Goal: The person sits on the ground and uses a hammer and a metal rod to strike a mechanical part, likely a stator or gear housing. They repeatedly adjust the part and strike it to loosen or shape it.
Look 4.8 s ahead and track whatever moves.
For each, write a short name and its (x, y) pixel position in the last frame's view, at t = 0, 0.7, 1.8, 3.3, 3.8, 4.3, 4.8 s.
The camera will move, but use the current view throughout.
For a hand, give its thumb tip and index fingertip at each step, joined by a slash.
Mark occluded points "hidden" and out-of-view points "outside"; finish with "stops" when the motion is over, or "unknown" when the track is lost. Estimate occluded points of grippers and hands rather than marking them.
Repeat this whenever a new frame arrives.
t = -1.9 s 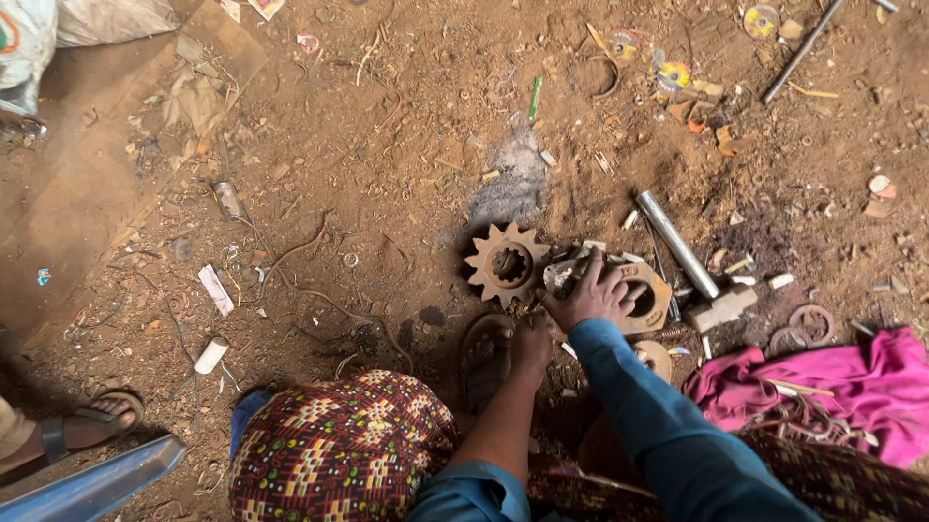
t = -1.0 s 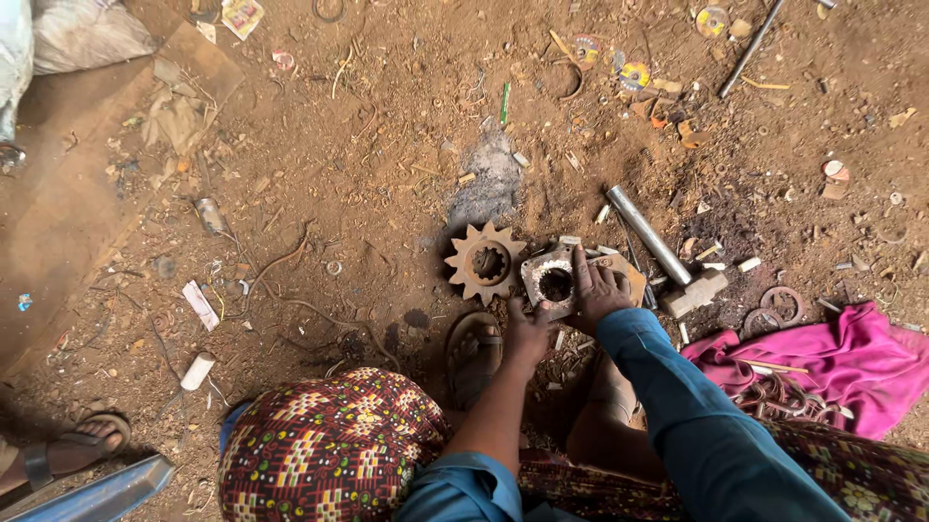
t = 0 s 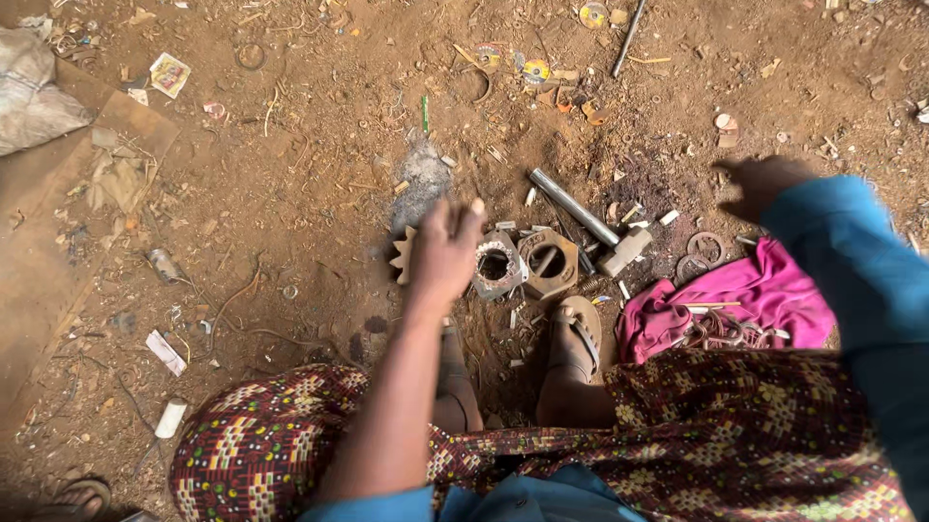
left hand: (478, 215)/(471, 219) (440, 286)/(419, 250) (443, 234)/(431, 224) (454, 242)/(448, 219) (454, 243)/(446, 225) stops
right hand: (714, 209)/(704, 162) (586, 287)/(568, 275) (511, 293)/(504, 276) (521, 246)/(528, 238) (516, 279)/(518, 267) (517, 279)/(513, 270) (525, 266)/(525, 262)

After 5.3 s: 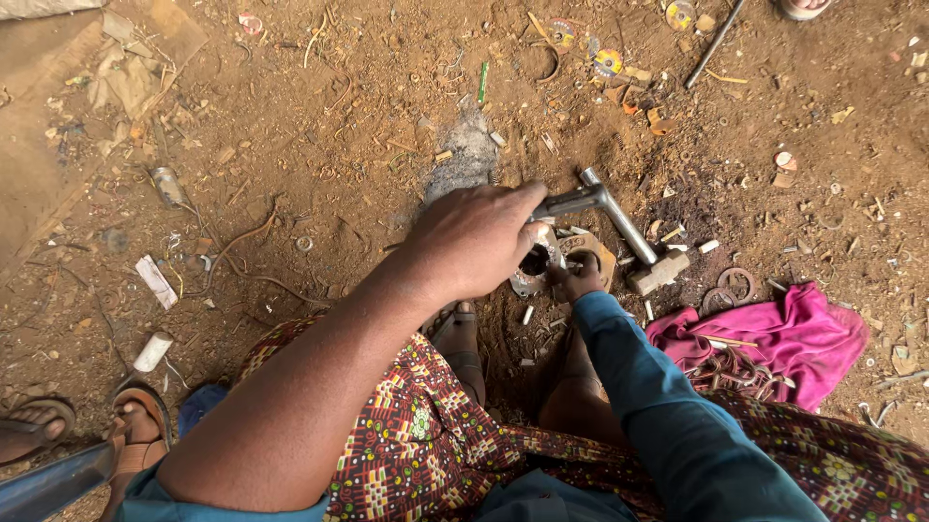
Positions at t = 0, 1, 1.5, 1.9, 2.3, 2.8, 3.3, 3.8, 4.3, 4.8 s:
steel-handled hammer: (631, 236) (631, 213) (640, 212) (678, 251) (623, 265) (621, 266) (620, 267) (618, 268) (666, 301) (648, 247)
black-handled screwdriver: (552, 206) (400, 296) (402, 287) (401, 271) stops
left hand: (546, 230)/(537, 203) (386, 292)/(381, 304) (394, 298)/(385, 299) (378, 305)/(371, 307) (385, 346)/(378, 345) (414, 427)/(403, 407) (420, 425)/(386, 422) (406, 416)/(383, 408) (378, 378)/(362, 373) (402, 302)/(395, 297)
right hand: (555, 262)/(572, 251) (635, 249)/(643, 209) (647, 231)/(655, 230) (662, 255)/(671, 248) (623, 261)/(633, 246) (584, 272)/(593, 247) (604, 291)/(614, 260) (632, 305)/(629, 264) (671, 304)/(673, 262) (659, 297)/(655, 265)

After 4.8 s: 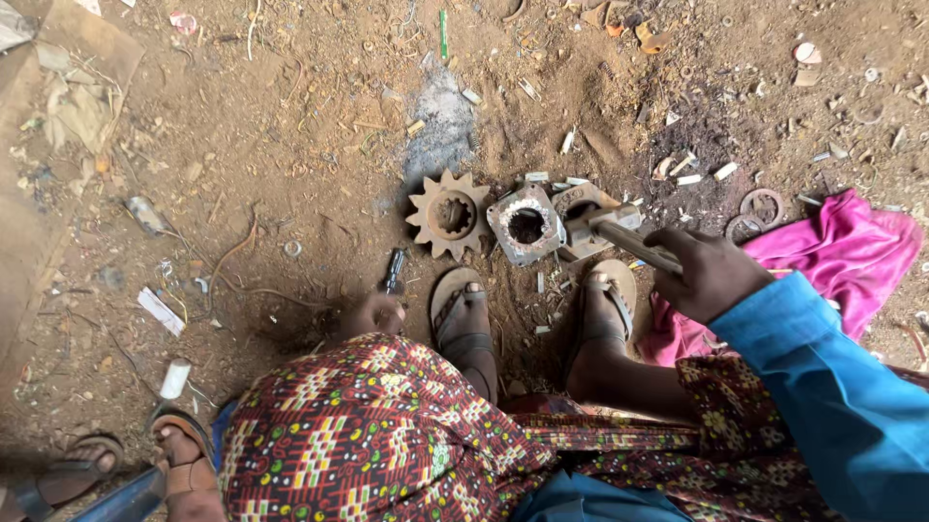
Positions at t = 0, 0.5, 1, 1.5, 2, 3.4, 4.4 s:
steel-handled hammer: (627, 239) (605, 220) (601, 191) (600, 195) (599, 221) (659, 197) (636, 235)
worn olive-handled screwdriver: hidden hidden (513, 190) (501, 133) (464, 45) (459, 165) (478, 173)
left hand: (395, 321)/(387, 316) (458, 149)/(443, 140) (507, 193)/(497, 183) (507, 136)/(494, 127) outside/(431, 17) (444, 156)/(442, 149) (490, 166)/(476, 151)
right hand: (657, 277)/(649, 243) (638, 249)/(630, 228) (625, 226)/(616, 205) (613, 210)/(612, 197) (606, 217)/(607, 201) (652, 252)/(633, 244) (617, 270)/(624, 265)

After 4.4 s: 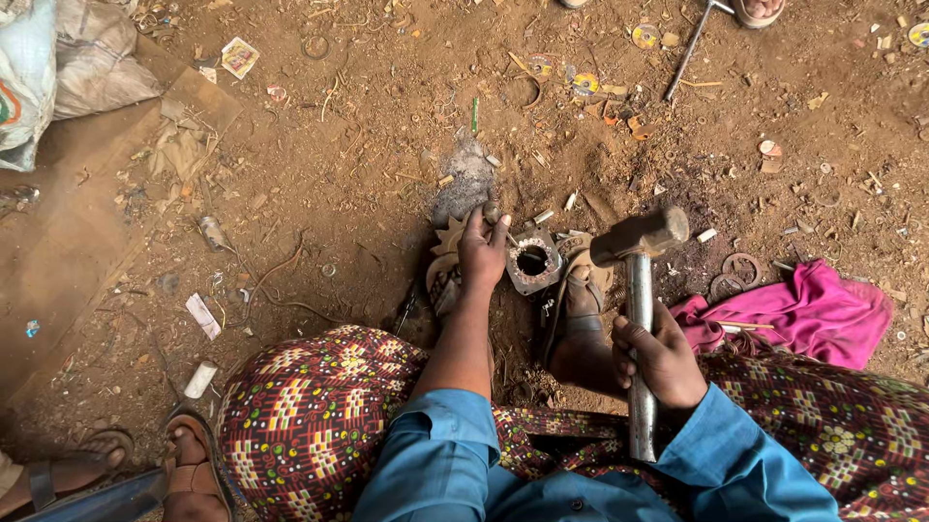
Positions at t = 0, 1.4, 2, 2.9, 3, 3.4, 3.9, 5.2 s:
steel-handled hammer: (640, 290) (566, 246) (593, 245) (643, 252) (642, 253) (643, 260) (641, 251) (588, 289)
worn olive-handled screwdriver: (496, 223) (516, 234) (524, 235) (509, 231) (535, 249) (523, 226) (541, 240) (548, 259)
left hand: (508, 218)/(496, 204) (529, 239)/(523, 215) (533, 247)/(530, 221) (520, 235)/(511, 224) (538, 245)/(528, 229) (545, 228)/(537, 209) (556, 251)/(547, 226) (561, 267)/(560, 242)
right hand: (620, 322)/(628, 318) (564, 294)/(568, 258) (583, 297)/(584, 258) (624, 294)/(628, 280) (623, 295)/(629, 282) (626, 296)/(632, 288) (621, 301)/(628, 277) (593, 341)/(588, 299)

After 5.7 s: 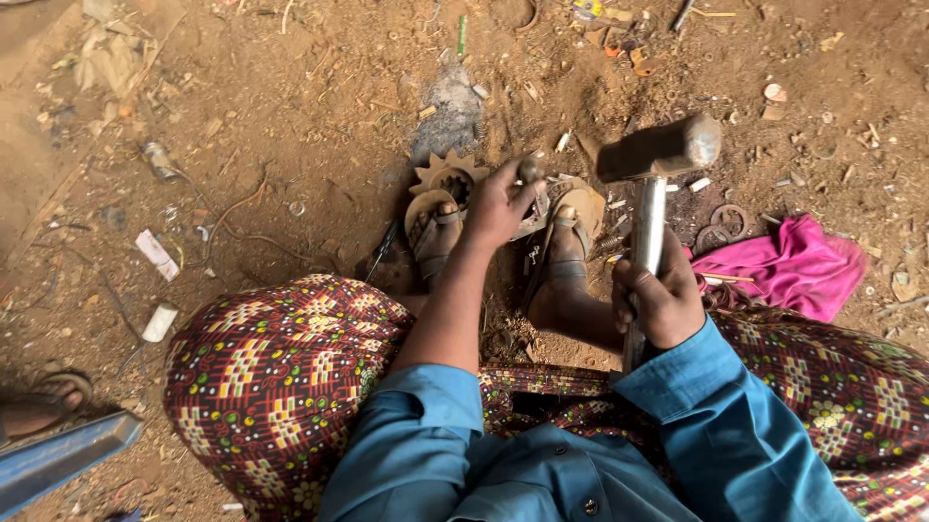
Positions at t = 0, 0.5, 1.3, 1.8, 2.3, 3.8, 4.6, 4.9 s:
steel-handled hammer: (650, 215) (645, 210) (637, 213) (638, 205) (657, 242) (629, 251) (615, 239) (619, 236)
black-handled screwdriver: (382, 249) (382, 249) (382, 249) (382, 249) (382, 249) (266, 103) (506, 118) (520, 126)
worn olive-handled screwdriver: (528, 175) (533, 191) (541, 198) (531, 182) hidden (328, 239) stops
left hand: (548, 184)/(543, 166) (547, 200)/(538, 173) (555, 209)/(548, 179) (544, 187)/(539, 162) unknown
right hand: (623, 265)/(629, 236) (618, 266)/(622, 236) (610, 276)/(619, 243) (615, 260)/(620, 235) (639, 239)/(639, 247) (617, 260)/(613, 268) (596, 252)/(600, 257) (603, 251)/(600, 263)

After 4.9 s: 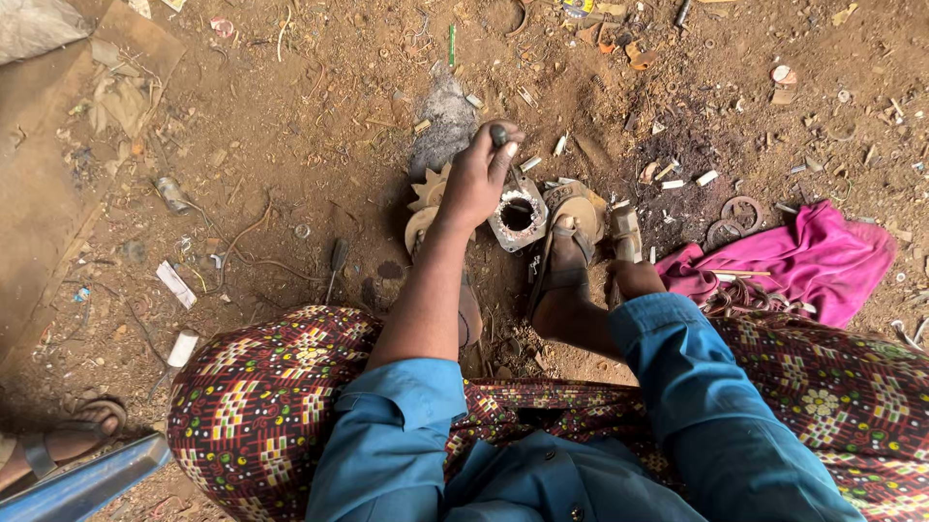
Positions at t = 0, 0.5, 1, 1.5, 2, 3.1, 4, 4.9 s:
steel-handled hammer: (626, 249) (663, 183) (589, 203) (602, 204) (665, 195) (664, 208) (639, 221) (618, 227)
black-handled screwdriver: (507, 157) (527, 171) (528, 178) (533, 182) (501, 137) (512, 197) (521, 206) (535, 212)
left hand: (512, 147)/(514, 130) (538, 173)/(543, 154) (544, 179)/(548, 156) (545, 187)/(547, 166) (514, 141)/(519, 130) (523, 199)/(525, 185) (534, 212)/(534, 193) (538, 228)/(545, 200)
right hand: (610, 265)/(609, 278) (646, 247)/(646, 213) (582, 245)/(588, 214) (594, 249)/(597, 221) (652, 238)/(653, 215) (647, 254)/(650, 224) (624, 277)/(625, 242) (603, 287)/(606, 258)

